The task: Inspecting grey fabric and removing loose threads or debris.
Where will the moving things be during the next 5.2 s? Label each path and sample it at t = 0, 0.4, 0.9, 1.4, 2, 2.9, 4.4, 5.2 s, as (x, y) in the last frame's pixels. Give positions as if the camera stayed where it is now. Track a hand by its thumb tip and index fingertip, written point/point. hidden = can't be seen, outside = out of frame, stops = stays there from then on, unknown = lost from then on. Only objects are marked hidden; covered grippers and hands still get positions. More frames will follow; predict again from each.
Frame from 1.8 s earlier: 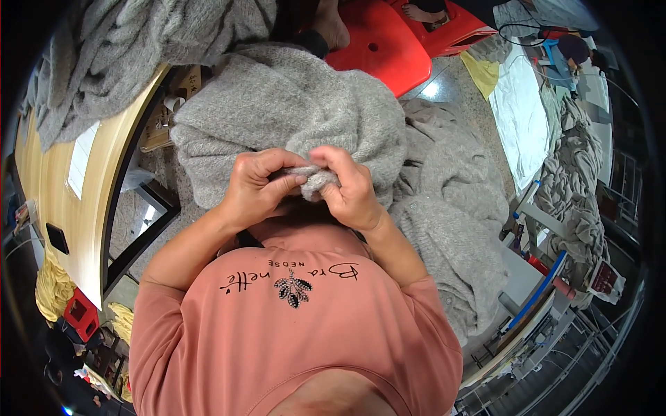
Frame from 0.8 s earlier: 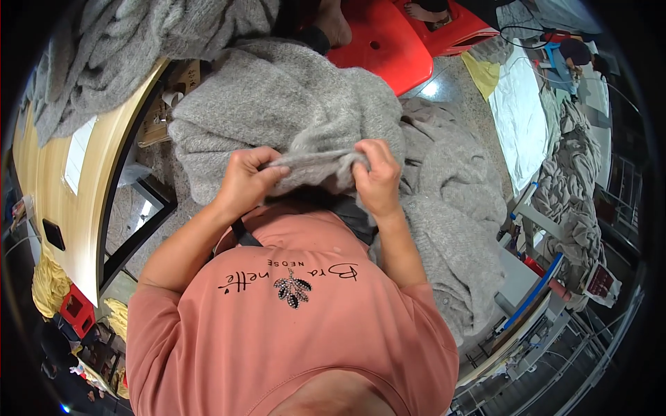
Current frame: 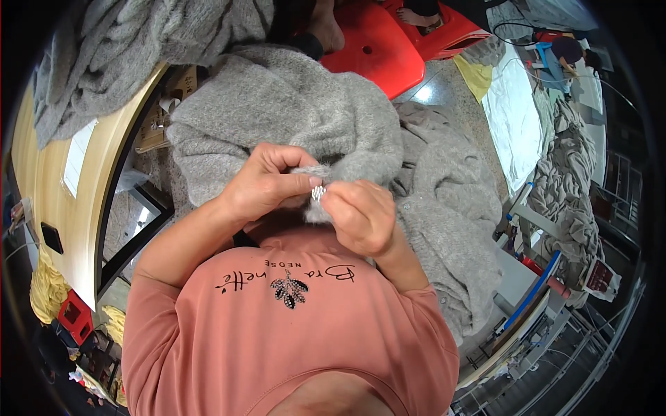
grey knit cardigan: (289, 125) (285, 122) (287, 121) (287, 122) (286, 125) (273, 119) (282, 119) (280, 122)
left hand: (314, 182)/(318, 180) (304, 171)/(309, 174) (297, 176)/(301, 166) (285, 173)/(297, 170) (285, 171)/(285, 166) (285, 157)/(282, 158) (297, 166)/(297, 172) (291, 169)/(293, 177)
right hand: (333, 204)/(330, 199) (327, 193)/(320, 183) (327, 180)/(313, 167) (319, 183)/(309, 170) (351, 166)/(348, 147) (324, 175)/(321, 163) (319, 188)/(304, 179) (306, 200)/(300, 189)

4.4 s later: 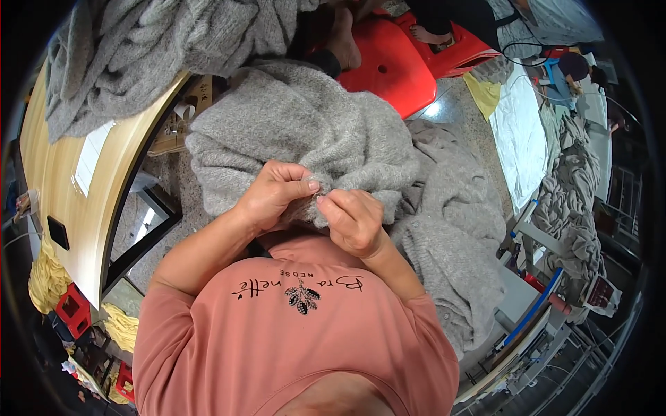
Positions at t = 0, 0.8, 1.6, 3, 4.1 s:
grey knit cardigan: (304, 138) (302, 140) (300, 140) (298, 142) (329, 140)
left hand: (316, 184)/(316, 191) (309, 186)/(310, 195) (306, 189)/(307, 195) (293, 186)/(298, 191) (277, 185)/(272, 186)
right hand: (336, 207)/(323, 198) (323, 217)/(318, 207) (317, 223)/(306, 211) (322, 216)/(320, 208) (303, 198)/(294, 187)

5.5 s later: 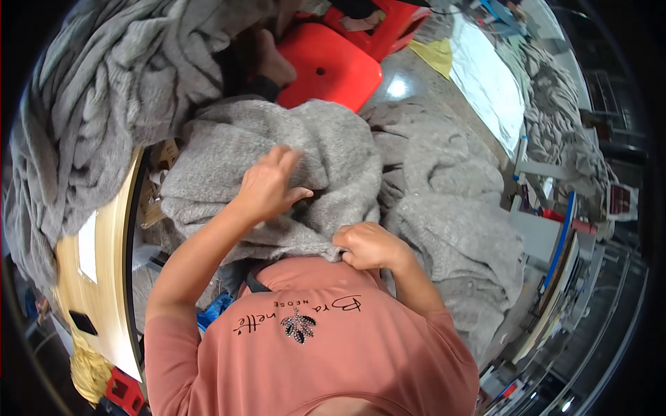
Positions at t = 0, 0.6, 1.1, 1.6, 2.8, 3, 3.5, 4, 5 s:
grey knit cardigan: (281, 177) (302, 164) (474, 257) (459, 215) stops
grey knit cardigan: hidden hidden hidden hidden hidden hidden (323, 243) (288, 199) (307, 189)
left hand: (295, 195)/(291, 170) (397, 379)/(460, 318) (529, 376)/(551, 353) (222, 135)/(215, 107) unknown
right hand: (347, 256)/(339, 249) (271, 231)/(273, 177) (512, 316)/(530, 317) (377, 237)/(379, 223) (320, 225)/(324, 213) (320, 230)/(316, 201) (412, 185)/(410, 163) (323, 191)/(325, 166) (308, 260)/(287, 228)

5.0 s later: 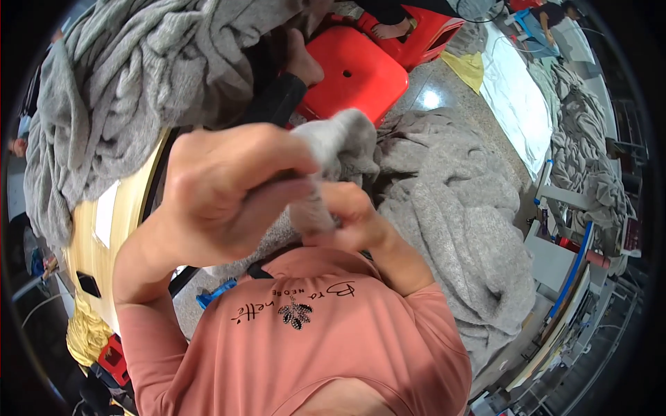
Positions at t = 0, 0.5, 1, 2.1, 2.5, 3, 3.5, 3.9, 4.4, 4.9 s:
grey knit cardigan: (317, 177) (281, 159) (283, 189) (300, 165) (303, 171) (297, 166) (301, 169) (300, 164) (290, 159) (287, 159)
right hand: (311, 247)/(296, 213) (386, 168)/(397, 166) (416, 177)/(429, 169) (306, 207)/(310, 191) (393, 202)/(393, 197) (345, 225)/(342, 214) (373, 193)/(372, 185) (482, 187)/(488, 182) (328, 217)/(326, 208) (324, 211)/(316, 200)

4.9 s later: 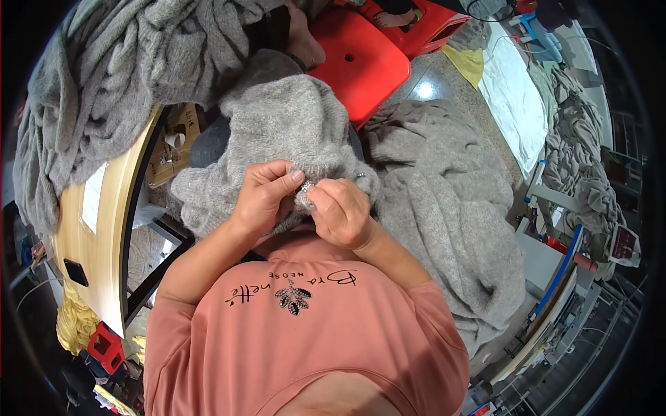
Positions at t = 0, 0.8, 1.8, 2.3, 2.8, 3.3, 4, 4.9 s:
left hand: (298, 173)/(301, 183) (283, 185)/(296, 174) (307, 189)/(306, 191) (273, 169)/(275, 170) (264, 145)/(265, 150) (320, 178)/(319, 183) (299, 188)/(305, 183) (303, 178)/(302, 176)
right hand: (319, 198)/(312, 188) (321, 182)/(313, 171) (317, 174)/(317, 174) (343, 181)/(345, 160) (368, 175)/(364, 165) (334, 196)/(330, 191) (324, 191)/(320, 181) (320, 183)/(319, 177)

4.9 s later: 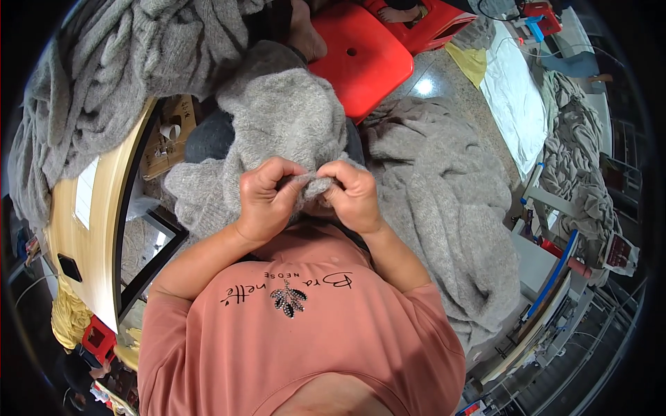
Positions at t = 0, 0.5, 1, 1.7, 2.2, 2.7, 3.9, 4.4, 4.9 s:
grey knit cardigan: (279, 137) (279, 136) (277, 139) (283, 138) (287, 145) (287, 144) (305, 137) stops
left hand: (301, 177)/(300, 174) (299, 174)/(307, 172) (310, 187)/(308, 186) (305, 182)/(299, 184) (250, 130)/(252, 139) (256, 131)/(256, 136) (272, 178)/(284, 172) (271, 178)/(283, 176) (262, 176)/(274, 169)
right hand: (318, 182)/(318, 176) (328, 183)/(323, 174) (318, 181)/(319, 174) (318, 178)/(324, 173) (352, 182)/(348, 167) (361, 177)/(358, 168) (306, 187)/(304, 178) (296, 184)/(299, 176) (300, 183)/(301, 176)

